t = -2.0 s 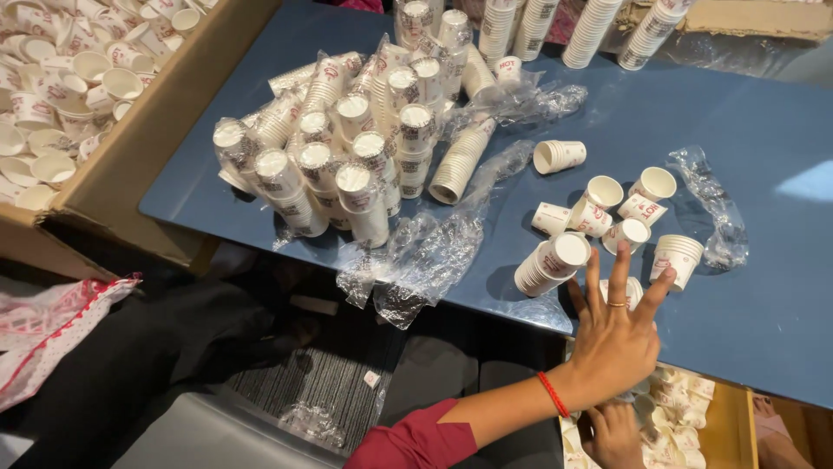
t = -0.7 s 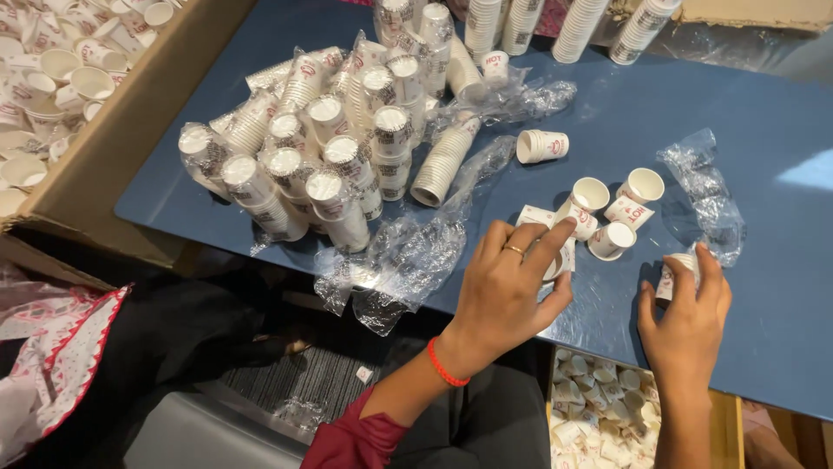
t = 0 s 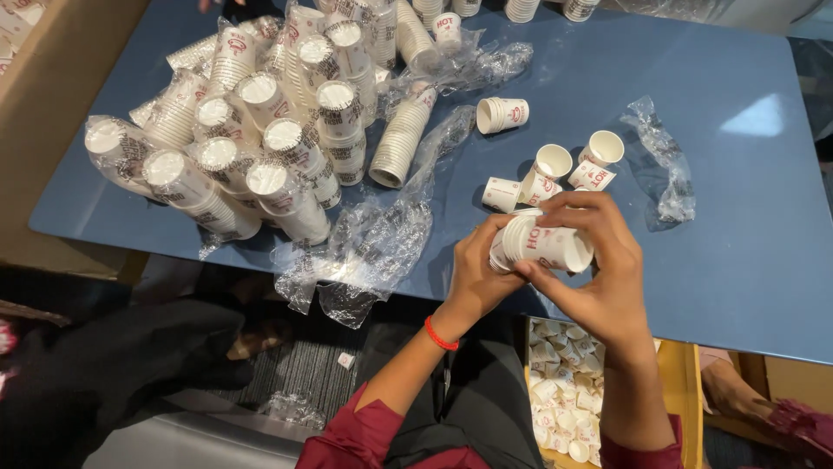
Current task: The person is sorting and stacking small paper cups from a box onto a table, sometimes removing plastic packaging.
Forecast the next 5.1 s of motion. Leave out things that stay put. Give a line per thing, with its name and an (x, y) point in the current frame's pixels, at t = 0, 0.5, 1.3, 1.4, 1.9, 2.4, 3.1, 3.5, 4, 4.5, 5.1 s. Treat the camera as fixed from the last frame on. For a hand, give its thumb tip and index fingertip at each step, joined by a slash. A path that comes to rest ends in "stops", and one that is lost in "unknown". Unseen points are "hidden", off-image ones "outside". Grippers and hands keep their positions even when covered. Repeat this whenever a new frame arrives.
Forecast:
tall stack of paper cups: (510, 245) (519, 242) (521, 249) (523, 249) (520, 251) (510, 251) (510, 251) (510, 251) (510, 251) (510, 251) (504, 261)
short stack of paper cups: (553, 245) (531, 229) hidden hidden hidden hidden hidden hidden hidden hidden hidden
clear printed plastic sleeve: (375, 258) (375, 258) (375, 258) (375, 258) (375, 258) (375, 258) (394, 269) (463, 386) (467, 391) (494, 226) (514, 249)
white paper cup with red print: hidden hidden (586, 243) (578, 271) stops
white paper cup with red print: hidden hidden hidden hidden (628, 231) (588, 234) stops
left hand: (539, 263)/(520, 223) (544, 264)/(520, 204) (548, 269)/(522, 221) (548, 269)/(521, 221) (545, 269)/(519, 225) (519, 316)/(484, 270) (366, 293)/(363, 281) (436, 358)/(433, 352) (479, 344)/(491, 336) (503, 258)/(499, 219) (467, 271)/(481, 249)
right hand: (524, 263)/(558, 221) (511, 258)/(550, 196) (572, 248)/(601, 228) (560, 257)/(587, 225) (598, 236)/(652, 218) (583, 282)/(604, 287) (490, 339)/(492, 336) (470, 345)/(461, 303) (532, 341)/(537, 334) (566, 247)/(567, 231) (510, 285)/(513, 273)

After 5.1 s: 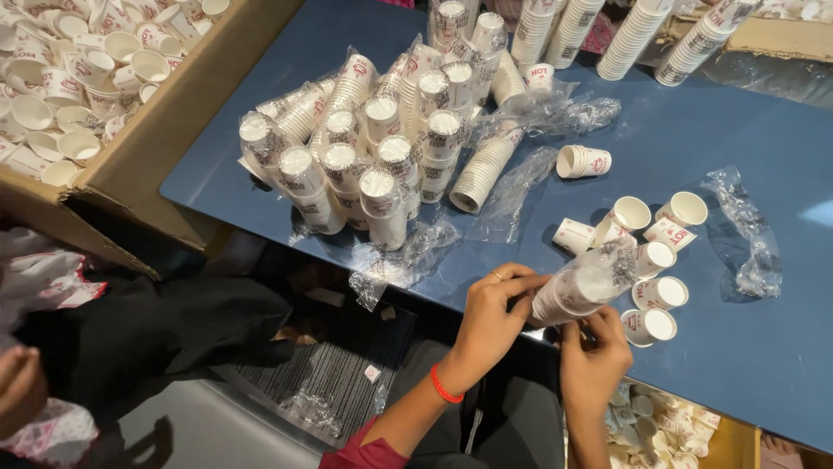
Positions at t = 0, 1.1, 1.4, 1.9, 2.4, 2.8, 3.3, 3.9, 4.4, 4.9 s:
tall stack of paper cups: (570, 292) (527, 278) (528, 286) (528, 286) (577, 331) (576, 321) (568, 304) (432, 193) (425, 194) (425, 194)
clear printed plastic sleeve: (586, 280) (528, 271) (531, 281) (528, 293) (583, 332) (576, 321) (568, 304) (432, 193) (425, 194) (425, 194)
crumpled clear plastic sleeve: (401, 261) (401, 261) (401, 261) (401, 261) (401, 261) (401, 261) (401, 261) (405, 269) (530, 234) (485, 233)
left hand: (533, 295)/(550, 276) (524, 338)/(511, 275) (510, 329)/(515, 304) (516, 321)/(504, 308) (589, 375)/(591, 325) (587, 364)/(576, 320) (467, 290)/(463, 268) (403, 300)/(403, 290) (493, 273)/(513, 247) (575, 263)/(606, 229)
right hand: (570, 317)/(574, 306) (547, 336)/(556, 330) (528, 350)/(538, 348) (510, 368)/(518, 367) (626, 344)/(636, 346) (561, 367)/(573, 326) (565, 340)/(639, 326) (433, 219)/(445, 171) (583, 282)/(587, 277) (564, 289)/(585, 256)

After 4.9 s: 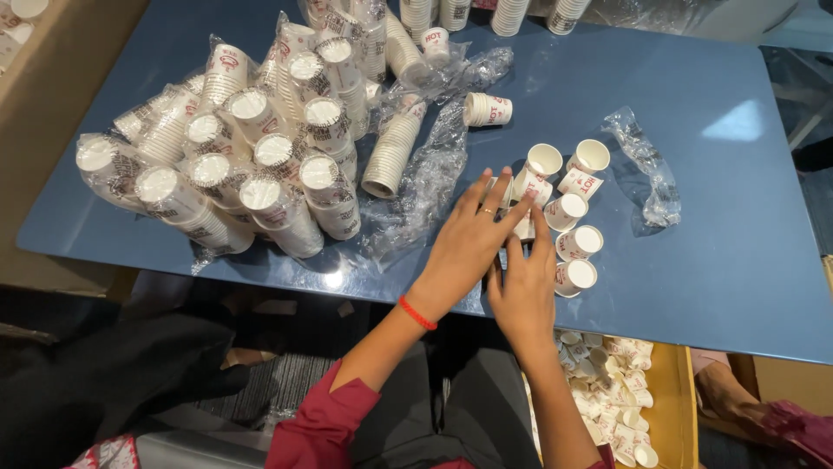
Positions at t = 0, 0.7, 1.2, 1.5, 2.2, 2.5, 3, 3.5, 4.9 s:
white paper cup with red print: (498, 193) (476, 254) (492, 260) (490, 263) (490, 263) (505, 258) (493, 265) (499, 263) hidden
white paper cup with red print: (523, 224) (520, 251) (494, 257) (492, 259) (492, 259) hidden hidden hidden hidden
white paper cup with red print: (575, 276) (575, 276) (575, 276) (575, 276) (566, 271) (527, 253) (538, 284) (548, 262) hidden
white paper cup with red print: (579, 242) (579, 242) (579, 242) (579, 242) (579, 242) (517, 219) (512, 252) (501, 256) hidden
white paper cup with red print: (532, 189) (532, 189) (532, 189) (532, 189) (483, 202) (506, 253) hidden hidden hidden
left hand: (497, 231)/(520, 192) (488, 267)/(478, 223) (493, 292)/(491, 218) (503, 237)/(506, 189) (506, 217)/(496, 180) (516, 273)/(508, 234) (497, 280)/(487, 234) (504, 284)/(489, 240) (468, 247)/(504, 192)
right hand: (492, 259)/(505, 223) (519, 261)/(538, 237) (499, 277)/(512, 254) (552, 257)/(589, 231) (542, 252)/(554, 225) (515, 251)/(507, 210) (516, 257)/(531, 235) (538, 228)/(547, 222) (543, 217)/(556, 196)

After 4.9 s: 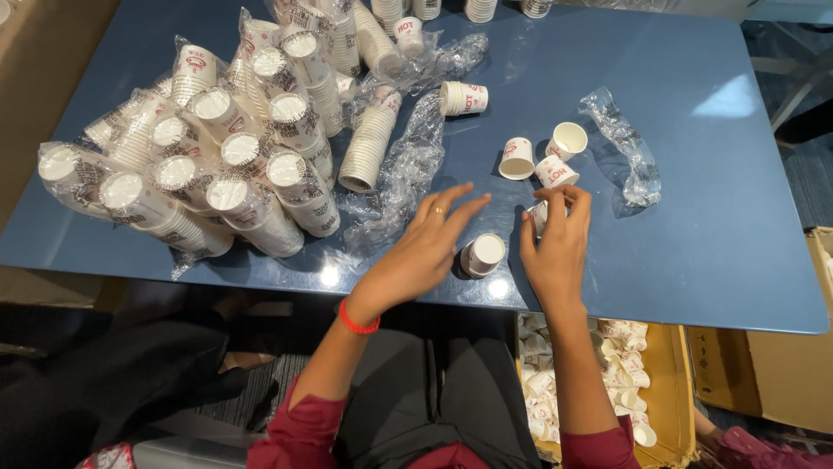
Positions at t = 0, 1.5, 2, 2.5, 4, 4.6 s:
white paper cup with red print: (543, 216) (548, 246) (567, 296) (508, 237) hidden hidden
white paper cup with red print: (556, 172) (538, 207) (512, 254) hidden hidden hidden
white paper cup with red print: (517, 158) (517, 158) (517, 158) (517, 158) (509, 196) (524, 254)
white paper cup with red print: (566, 141) (566, 141) (566, 141) (566, 141) (546, 189) (561, 248)
medium stack of paper cups: (483, 254) (490, 250) (504, 258) (503, 241) (503, 252) (514, 258)
left hand: (452, 247)/(484, 191) (500, 273)/(476, 207) (521, 267)/(517, 223) (519, 255)/(481, 182) (508, 184)/(517, 183) (546, 270)/(526, 245)
right hand: (526, 215)/(538, 194) (540, 218)/(557, 202) (585, 272)/(596, 242) (489, 211)/(506, 184) (532, 198)/(553, 185) (581, 248)/(571, 224)

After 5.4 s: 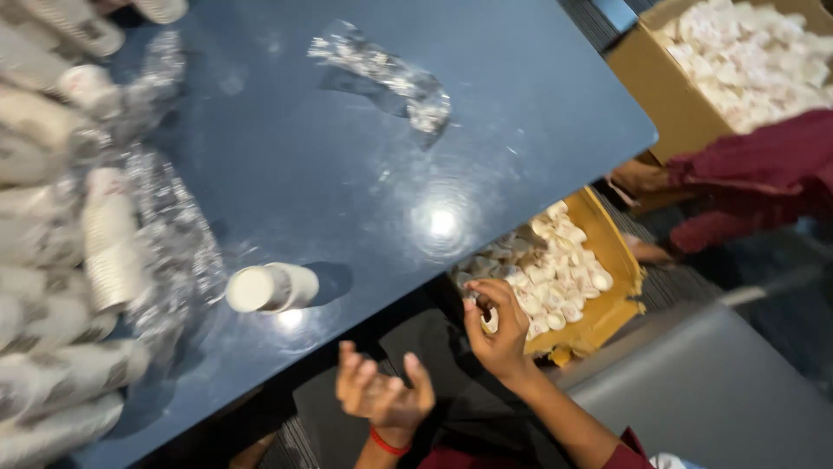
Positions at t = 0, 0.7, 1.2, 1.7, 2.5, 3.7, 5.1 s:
bunch of paper cups: hidden hidden hidden hidden hidden (464, 240) (221, 189)
left hand: (410, 351)/(398, 369) (507, 262)/(486, 243) (516, 244)/(495, 234) (466, 258)/(452, 253) (528, 229)/(523, 233) (426, 299)/(428, 231) (228, 217)/(180, 188)
right hand: (467, 298)/(473, 281) (552, 266)/(555, 265) (556, 215)/(579, 207) (567, 219)/(588, 210) (567, 221)/(586, 212) (450, 286)/(467, 238) (283, 143)/(268, 113)

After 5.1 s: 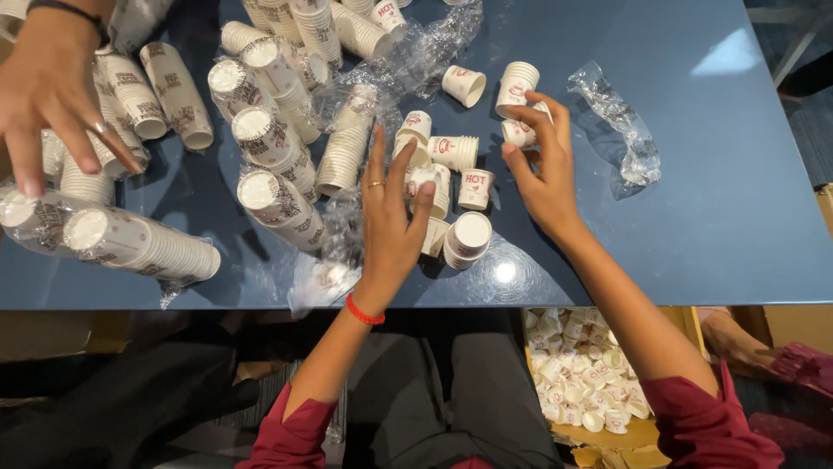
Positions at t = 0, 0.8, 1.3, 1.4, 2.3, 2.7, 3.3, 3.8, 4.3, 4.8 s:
medium stack of paper cups: (467, 240) (467, 240) (486, 251) (486, 252) (472, 263) (479, 246) (468, 261) (468, 255) (462, 254) (469, 249)
white paper cup with red print: (419, 185) (422, 215) (487, 243) (487, 245) hidden hidden hidden hidden hidden hidden
white paper cup with red print: (523, 128) (531, 199) (523, 208) (524, 210) (470, 259) (479, 241) hidden hidden hidden hidden
small stack of nested paper cups: (437, 190) (437, 190) (437, 190) (437, 190) (437, 190) (437, 190) (437, 190) (467, 208) (483, 238) (474, 241)
left hand: (432, 183)/(411, 142) (424, 220)/(425, 205) (507, 234)/(497, 222) (506, 241)/(498, 224) (475, 253)/(468, 221) (477, 269)/(463, 227) (471, 300)/(429, 243) (492, 277)/(467, 228) (485, 275)/(467, 230) (433, 325)/(417, 296)
right hand: (505, 146)/(508, 116) (511, 205)/(548, 186) (514, 214)/(514, 183) (512, 215)/(517, 186) (446, 265)/(474, 257) (453, 255)/(488, 241) (468, 189)/(457, 169) (468, 236)/(459, 197) (490, 253)/(502, 192) (450, 285)/(513, 207)

